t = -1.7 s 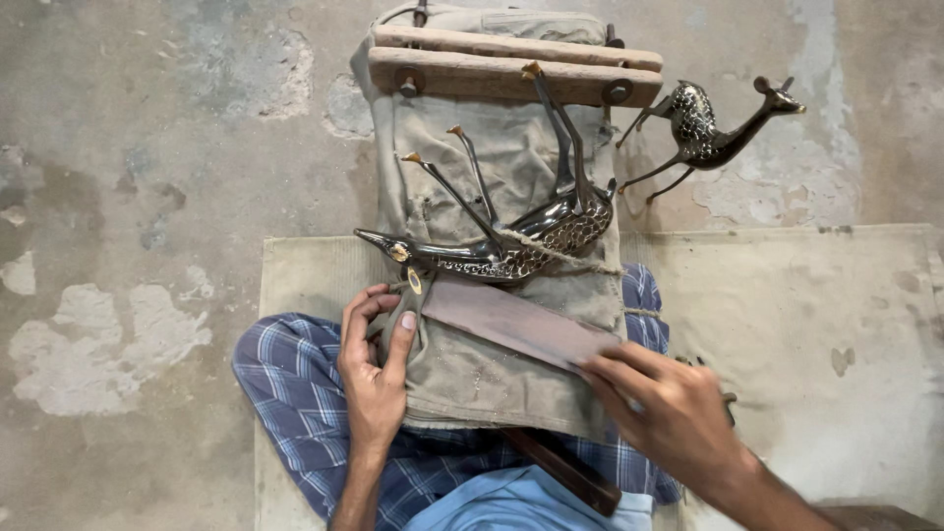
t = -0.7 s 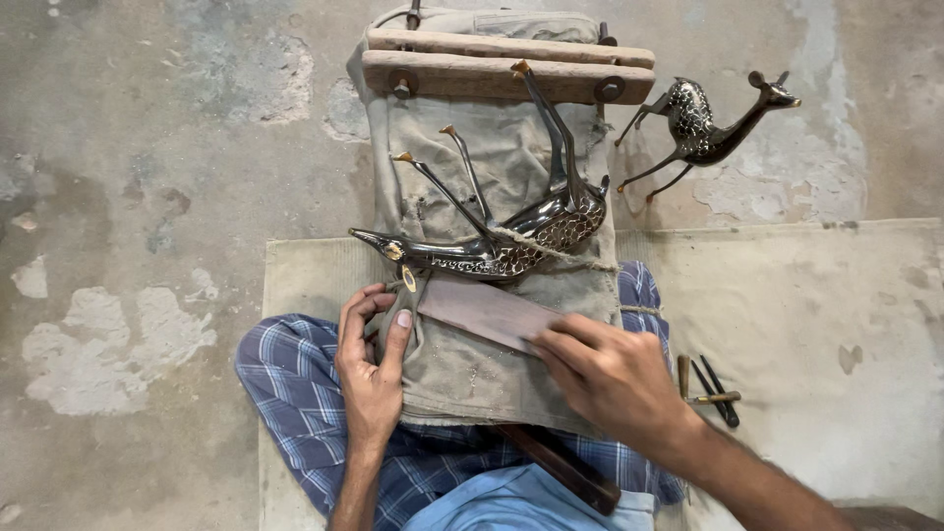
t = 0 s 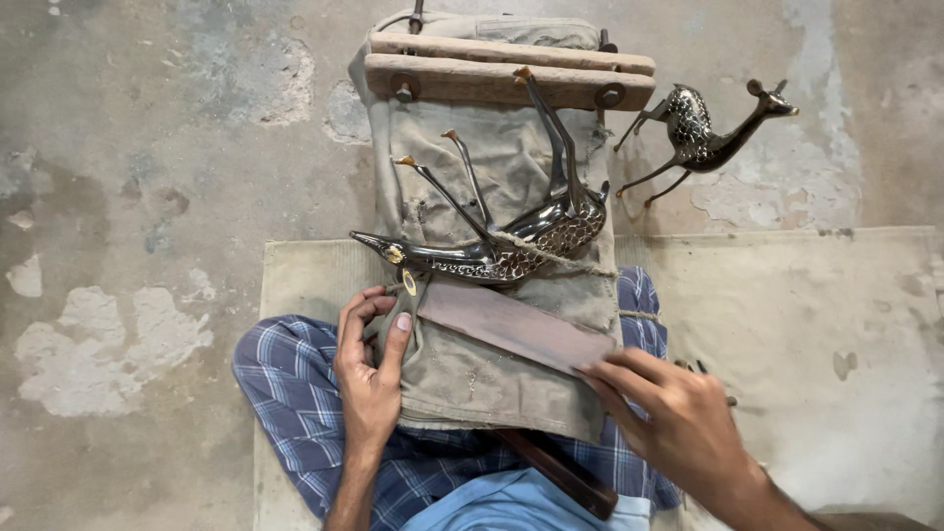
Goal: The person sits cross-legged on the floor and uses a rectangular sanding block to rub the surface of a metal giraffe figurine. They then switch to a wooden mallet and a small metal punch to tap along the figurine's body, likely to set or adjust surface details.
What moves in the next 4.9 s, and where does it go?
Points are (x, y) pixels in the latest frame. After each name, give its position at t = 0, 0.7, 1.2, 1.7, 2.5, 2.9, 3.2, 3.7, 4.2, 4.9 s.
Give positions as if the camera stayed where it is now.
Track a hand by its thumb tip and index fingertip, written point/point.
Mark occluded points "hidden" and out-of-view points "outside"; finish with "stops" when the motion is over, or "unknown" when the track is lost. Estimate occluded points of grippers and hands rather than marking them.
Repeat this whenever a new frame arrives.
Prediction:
small metal punch: hidden hidden hidden hidden hidden hidden hidden (587, 378) (590, 380) (519, 340)
right hand: (588, 384)/(586, 370) (550, 360)/(547, 345) (549, 359)/(547, 346) (551, 364)/(549, 349) (572, 377)/(570, 363) (585, 379)/(584, 363) (584, 383)/(579, 365) (594, 390)/(593, 376) (599, 390)/(594, 373) (539, 359)/(536, 347)

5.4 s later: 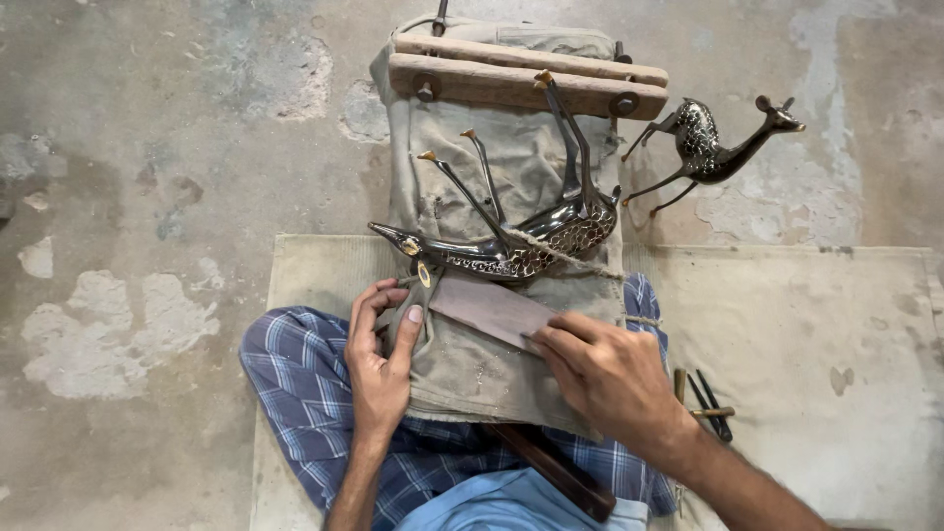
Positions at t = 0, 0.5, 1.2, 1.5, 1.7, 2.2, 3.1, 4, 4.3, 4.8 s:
small metal punch: (528, 338) hidden hidden hidden hidden hidden hidden hidden (585, 376) (589, 377)
right hand: (547, 354)/(550, 345) (560, 364)/(557, 351) (590, 381)/(589, 365) (587, 379)/(584, 365) (579, 374)/(577, 358) (573, 370)/(570, 356) (578, 375)/(577, 359) (575, 376)/(574, 362) (593, 388)/(588, 372) (596, 383)/(598, 373)

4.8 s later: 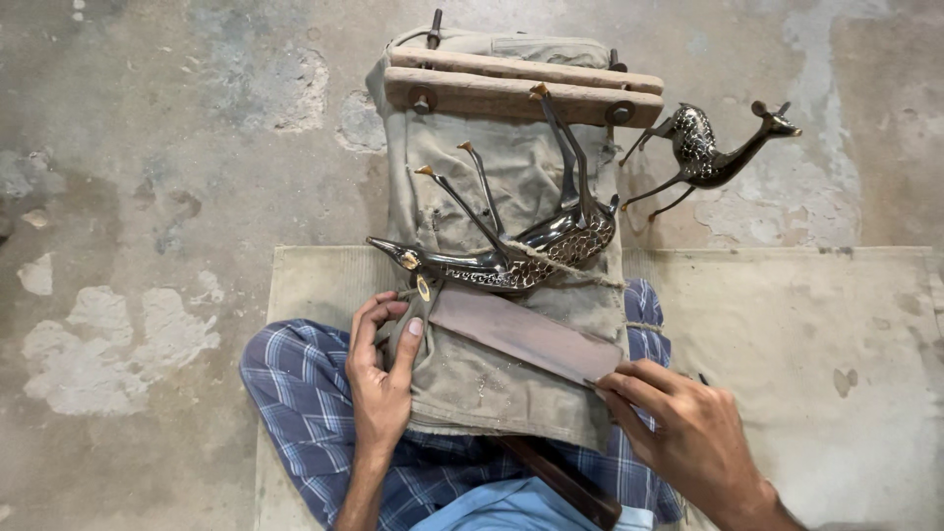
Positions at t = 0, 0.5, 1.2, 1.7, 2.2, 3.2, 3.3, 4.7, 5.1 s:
rectangular pinkish sanding block: (524, 335) (524, 335) (524, 335) (524, 335) (524, 335) (524, 335) (524, 335) (547, 338) (560, 335)
small metal punch: (592, 383) (589, 383) (532, 346) hidden hidden (537, 400) (537, 398) (454, 393) (394, 287)
left hand: (416, 324)/(407, 309) (415, 322)/(407, 309) (414, 319)/(403, 306) (410, 321)/(402, 306) (411, 319)/(400, 302) (540, 413)/(544, 392) (540, 412)/(544, 389) (478, 408)/(484, 400) (444, 293)/(416, 245)
right hand: (598, 389)/(600, 379) (596, 391)/(596, 381) (547, 361)/(550, 352) (555, 370)/(551, 356) (556, 323)/(554, 311) (545, 420)/(537, 397) (545, 421)/(535, 397) (543, 366)/(571, 295) (568, 364)/(588, 310)

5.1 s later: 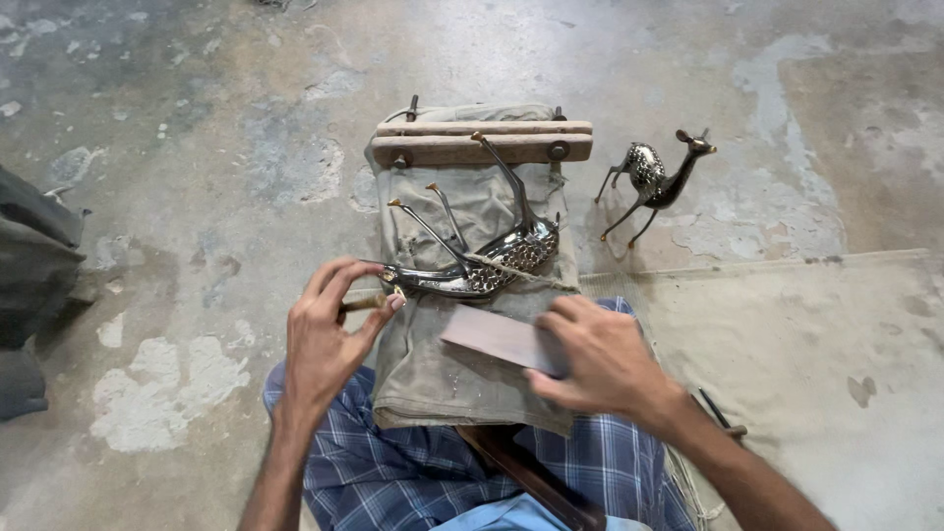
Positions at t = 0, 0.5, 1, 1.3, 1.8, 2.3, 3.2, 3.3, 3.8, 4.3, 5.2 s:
dark patterned metal giraffe figurine: (494, 267) (494, 267) (494, 267) (496, 269) (512, 359) (508, 347) stops
rectangular pinkish sanding block: (513, 342) (745, 374) (717, 378) stops
small metal punch: (363, 302) (402, 299) (417, 294) (426, 299) (413, 367) (325, 334) (460, 305) (459, 297) (490, 308) stops
long wooden mallet stick: (538, 479) (538, 479) (538, 479) (538, 479) (538, 479) (538, 479) (631, 456) (674, 400) (644, 309) (633, 313) (635, 280)
thin twine rope: (521, 273) (521, 273) (521, 273) (518, 252) (491, 270) (470, 262) stops
left hand: (401, 303)/(382, 271) (420, 305)/(405, 265) (418, 300)/(419, 260) (419, 305)/(424, 270) (427, 392)/(437, 341) (339, 344)/(360, 335) (476, 342)/(453, 283) (477, 337)/(452, 280) (491, 344)/(485, 292) stops
right hand: (532, 375)/(551, 328) (730, 380)/(766, 374) (567, 303)/(575, 260) (562, 250)/(561, 221) (583, 260)/(567, 265) (606, 487)/(595, 484) (659, 473)/(621, 439) (658, 432)/(650, 407) (655, 362)/(665, 297) (666, 357)/(638, 293) (669, 316)/(643, 254)

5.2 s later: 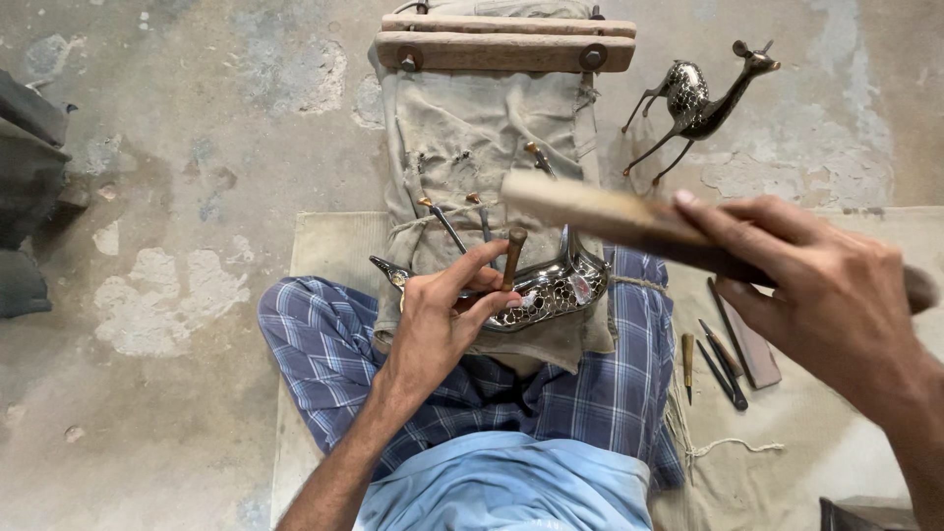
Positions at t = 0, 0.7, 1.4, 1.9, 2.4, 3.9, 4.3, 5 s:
small metal punch: (512, 260) (517, 264) (517, 267) (517, 268) (520, 269) (504, 264) (444, 295) (439, 299)
long wooden mallet stick: (693, 240) (686, 230) (691, 237) (685, 279) (692, 282) (689, 273) (674, 275) (520, 236)
left hand: (512, 297)/(505, 242) (514, 302)/(511, 245) (509, 305)/(510, 249) (509, 305)/(513, 245) (508, 308)/(514, 247) (503, 303)/(497, 244) (478, 315)/(433, 273) (474, 315)/(425, 283)
right hand: (718, 281)/(700, 209) (707, 293)/(691, 208) (708, 306)/(697, 221) (694, 316)/(687, 240) (701, 315)/(694, 250) (723, 312)/(683, 239) (694, 299)/(643, 242) (571, 255)/(482, 210)

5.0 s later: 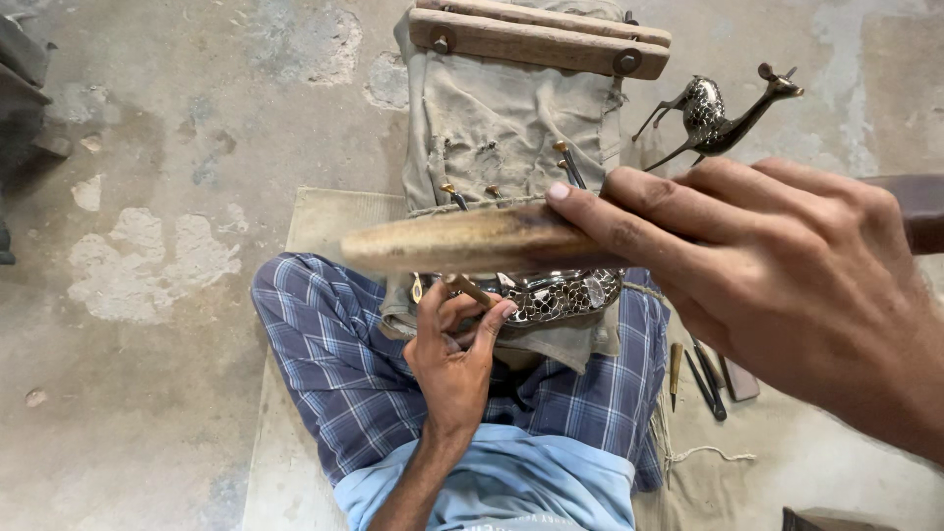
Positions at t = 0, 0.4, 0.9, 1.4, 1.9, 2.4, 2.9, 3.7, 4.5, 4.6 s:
small metal punch: (469, 289) (471, 288) (472, 285) (477, 286) (476, 283) (476, 288) (531, 266) (554, 255) stops
long wooden mallet stick: (627, 233) (634, 226) (631, 220) (654, 233) (663, 228) (668, 221) (732, 232) (731, 257) (724, 227) (721, 264)
left hand: (503, 308)/(457, 271) (502, 309)/(458, 270) (503, 310)/(461, 268) (504, 309)/(467, 266) (504, 309)/(468, 265) (504, 309)/(463, 268) (547, 303)/(527, 249) (559, 296)/(547, 234) stops
right hand: (645, 256)/(565, 202) (657, 256)/(579, 194) (663, 256)/(588, 190) (684, 255)/(613, 204) (713, 255)/(630, 199) (684, 241)/(604, 184) (738, 275)/(756, 215) (741, 290)/(729, 214) (742, 301)/(728, 224) (744, 300)/(731, 231)

